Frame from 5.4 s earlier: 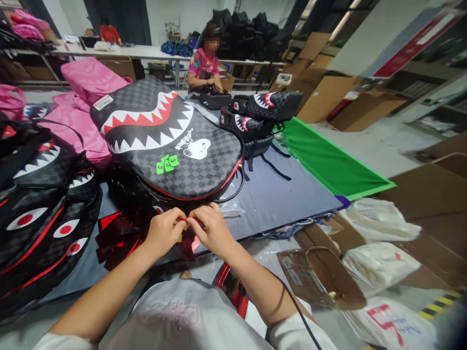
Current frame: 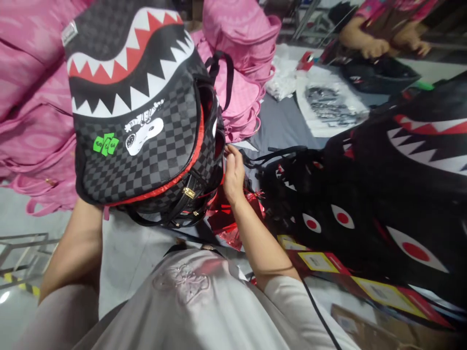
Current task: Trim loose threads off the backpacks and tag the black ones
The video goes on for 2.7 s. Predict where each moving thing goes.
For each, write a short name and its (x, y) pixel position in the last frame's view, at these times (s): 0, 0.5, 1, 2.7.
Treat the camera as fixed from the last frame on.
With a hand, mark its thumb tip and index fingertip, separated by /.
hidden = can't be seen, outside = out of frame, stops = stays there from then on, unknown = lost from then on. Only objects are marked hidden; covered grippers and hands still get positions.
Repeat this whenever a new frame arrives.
stack of black shark-mouth backpacks: (144, 122) (183, 104) (179, 110) (205, 128)
bundle of red hang tags: (232, 220) (232, 220) (239, 212) (152, 268)
right hand: (230, 158)/(226, 148) (241, 144)/(241, 123) (272, 193)/(274, 191) (178, 248)/(179, 245)

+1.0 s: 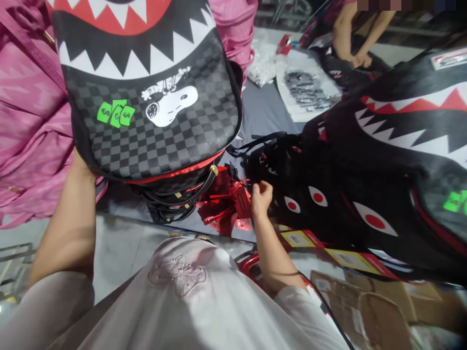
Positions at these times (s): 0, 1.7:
stack of black shark-mouth backpacks: (155, 102) (192, 118)
bundle of red hang tags: (226, 202) (142, 268)
left hand: (91, 121)/(114, 118) (127, 172)/(135, 170)
right hand: (255, 181)/(257, 179) (163, 246)/(165, 243)

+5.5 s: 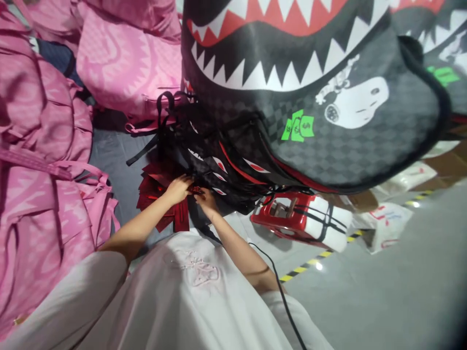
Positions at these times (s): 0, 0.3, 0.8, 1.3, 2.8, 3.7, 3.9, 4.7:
red and yellow hang tag: hidden (185, 189) (188, 189) (230, 214) (236, 223) (246, 223) stops
left hand: (190, 190)/(193, 182) (182, 187)/(182, 187) (181, 192)/(178, 193) (229, 208)/(230, 210) (233, 212)/(232, 211) (245, 208)/(245, 209) (245, 212)/(248, 213) (243, 217)/(244, 216)
right hand: (194, 195)/(197, 189) (187, 189)/(190, 188) (195, 189)/(198, 190) (246, 205)/(247, 202) (254, 209)/(249, 208) (251, 210)/(249, 210) (252, 211)/(251, 211) (249, 214)/(248, 219)

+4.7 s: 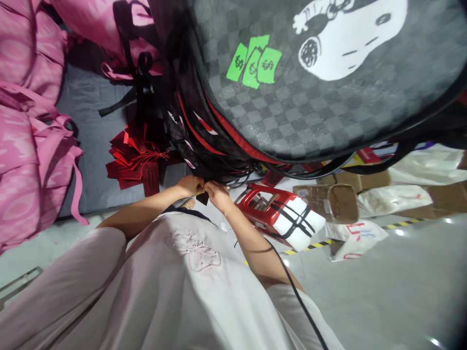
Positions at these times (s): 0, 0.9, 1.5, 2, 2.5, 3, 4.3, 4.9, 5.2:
red and yellow hang tag: (202, 195) (196, 198) (195, 195) (194, 193) (194, 194) (192, 192) hidden (194, 185) (194, 185)
red and yellow hang tag: hidden hidden hidden hidden hidden hidden (159, 150) (203, 174) (203, 175)
left hand: (201, 190)/(203, 189) (204, 189)/(203, 187) (203, 188)/(203, 187) (204, 190)/(203, 186) (203, 189)/(202, 188) (201, 186)/(202, 189) (150, 135)/(152, 138) (193, 165)/(194, 170) (193, 167)/(196, 171)
right hand: (207, 188)/(204, 193) (205, 186)/(203, 189) (206, 184)/(205, 186) (206, 183)/(206, 183) (207, 185)/(207, 185) (205, 183)/(205, 183) (168, 154)/(171, 150) (216, 169)/(215, 167) (215, 169)/(212, 170)

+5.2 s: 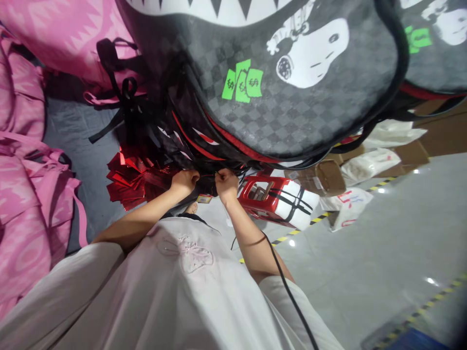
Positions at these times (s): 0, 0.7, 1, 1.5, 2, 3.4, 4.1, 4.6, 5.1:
red and yellow hang tag: (207, 183) (214, 186) (214, 186) (208, 187) (216, 186) stops
left hand: (196, 178)/(199, 180) (208, 177)/(215, 178) (211, 178)/(214, 181) (204, 181)/(205, 173) (213, 187)/(219, 185) (214, 182)/(212, 182) (216, 180)/(212, 182) (219, 182)/(218, 186) (215, 184)/(213, 183)
right hand: (217, 175)/(214, 177) (223, 178)/(219, 175) (226, 180)/(222, 179) (223, 183)/(221, 184) (219, 181)/(221, 181) (214, 176)/(216, 178) (223, 173)/(224, 175) (219, 178)/(219, 180) (219, 173)/(219, 179)

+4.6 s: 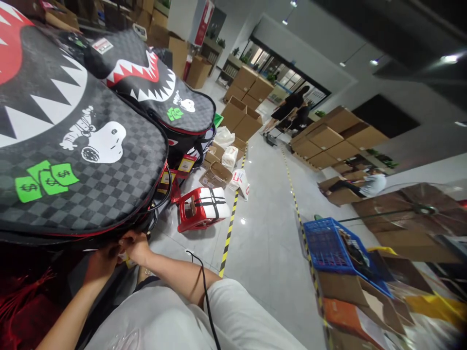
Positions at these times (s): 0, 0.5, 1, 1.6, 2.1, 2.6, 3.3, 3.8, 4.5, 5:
red and yellow hang tag: (125, 254) (122, 254) (121, 256) (120, 258) (118, 260) (116, 259) (121, 256) stops
left hand: (120, 246)/(123, 249) (117, 250)/(118, 248) (122, 247)/(119, 251) (118, 251)/(118, 254) (113, 252)/(118, 251) (112, 252)/(111, 252) (116, 253)/(114, 250) (114, 254)/(117, 251) stops
right hand: (118, 242)/(120, 243) (113, 238)/(118, 244) (115, 242)/(121, 245) (114, 247)/(119, 247) (113, 247)/(115, 247) (114, 245)/(111, 250) (121, 246)/(120, 248) stops

